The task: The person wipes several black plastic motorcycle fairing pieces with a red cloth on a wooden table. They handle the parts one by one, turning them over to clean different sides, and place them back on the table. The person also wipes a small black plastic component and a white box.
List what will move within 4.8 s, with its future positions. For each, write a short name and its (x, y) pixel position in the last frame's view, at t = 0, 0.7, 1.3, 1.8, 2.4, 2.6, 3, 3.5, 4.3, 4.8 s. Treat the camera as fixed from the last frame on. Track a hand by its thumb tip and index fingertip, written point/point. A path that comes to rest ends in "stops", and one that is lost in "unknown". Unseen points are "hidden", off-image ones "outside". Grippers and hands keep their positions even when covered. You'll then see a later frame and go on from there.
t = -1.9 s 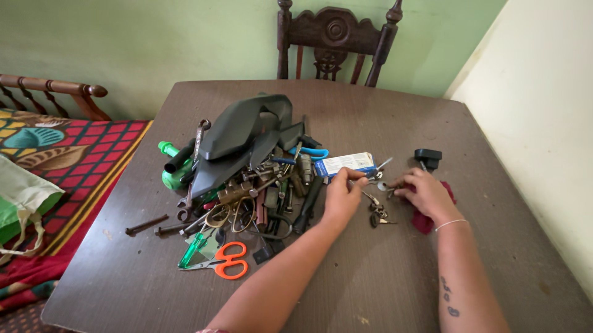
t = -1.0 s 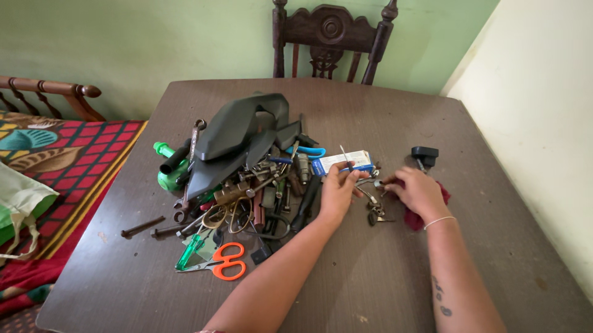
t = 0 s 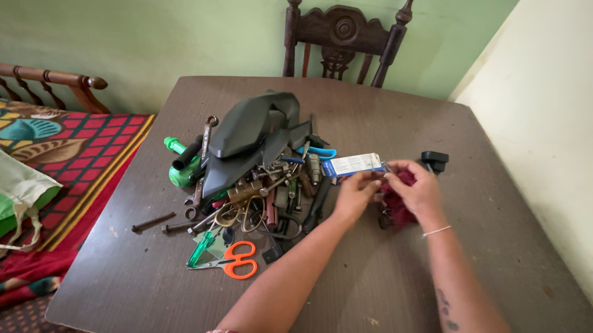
red cloth: (398, 202) (402, 189) (409, 183) (421, 187) (427, 199) (415, 218) (420, 213) (472, 219) stops
long silver metal pin: (374, 166) (365, 160) (401, 178) (352, 170) hidden hidden hidden hidden hidden hidden
left hand: (378, 182)/(381, 174) (375, 174)/(378, 173) (397, 195)/(398, 193) (349, 181)/(347, 170) (301, 166)/(300, 166) (297, 169)/(294, 167) (337, 182)/(320, 169) (364, 207)/(363, 197) (372, 196)/(366, 192) (371, 189)/(365, 185)
right hand: (387, 177)/(388, 168) (415, 161)/(412, 155) (421, 155)/(420, 150) (422, 169)/(426, 167) (409, 171)/(423, 178) (386, 205)/(393, 192) (399, 193)/(407, 191) (383, 194)/(378, 186) (392, 185)/(393, 181) (382, 230)/(379, 204)

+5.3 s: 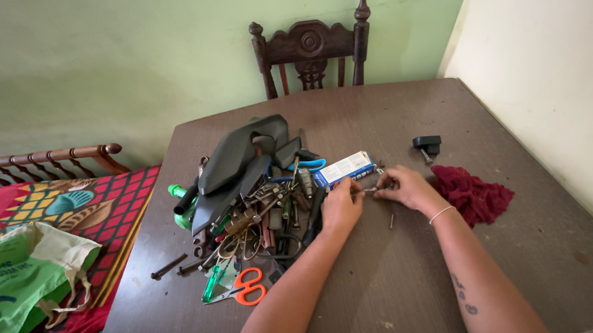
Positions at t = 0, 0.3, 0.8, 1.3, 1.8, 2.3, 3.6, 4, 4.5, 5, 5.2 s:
bunch of small nuts, bolts and metal bits: (387, 186) (384, 186) (369, 182) (358, 176) (347, 188) (346, 194) (344, 198) (344, 202) (351, 201) stops
thin curved pale wire: (369, 190) (368, 188) (368, 202) (367, 215) (367, 215) (367, 215) hidden hidden hidden hidden hidden
left hand: (361, 194)/(354, 189) (361, 194)/(355, 188) (363, 182)/(359, 178) (358, 177)/(361, 170) (341, 179)/(349, 176) (338, 177)/(345, 176) (342, 176)/(344, 181) (348, 177)/(345, 183) (343, 184)/(356, 180) (338, 182)/(353, 182) (337, 180)/(352, 177)
right hand: (376, 197)/(382, 187) (383, 181)/(382, 176) (369, 179)/(375, 175) (364, 179)/(365, 174) (353, 185)/(350, 175) (377, 209)/(379, 201) (381, 199)/(366, 180) (374, 202)/(371, 189) (372, 186)/(373, 175) (377, 187)/(377, 182) (377, 203)/(387, 194)

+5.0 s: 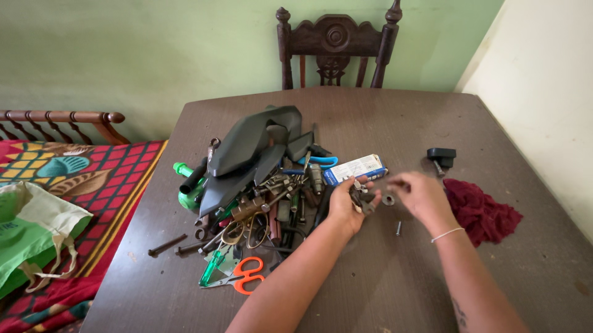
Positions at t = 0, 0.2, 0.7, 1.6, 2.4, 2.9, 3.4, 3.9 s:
flat metal washer: (389, 199) (387, 202) (392, 208) (370, 185) hidden hidden hidden hidden
short silver screw: (398, 228) (398, 228) (398, 228) (396, 228) (372, 177) hidden hidden hidden
left hand: (350, 179)/(364, 181) (349, 177)/(364, 176) (345, 177)/(362, 176) (365, 179)/(362, 178) stops
right hand: (390, 189)/(390, 184) (386, 206)/(397, 198) (389, 211)/(396, 203) (392, 230)/(399, 221) (381, 181)/(381, 168) (371, 185)/(372, 167) (428, 176)/(436, 153) (429, 176)/(441, 165)

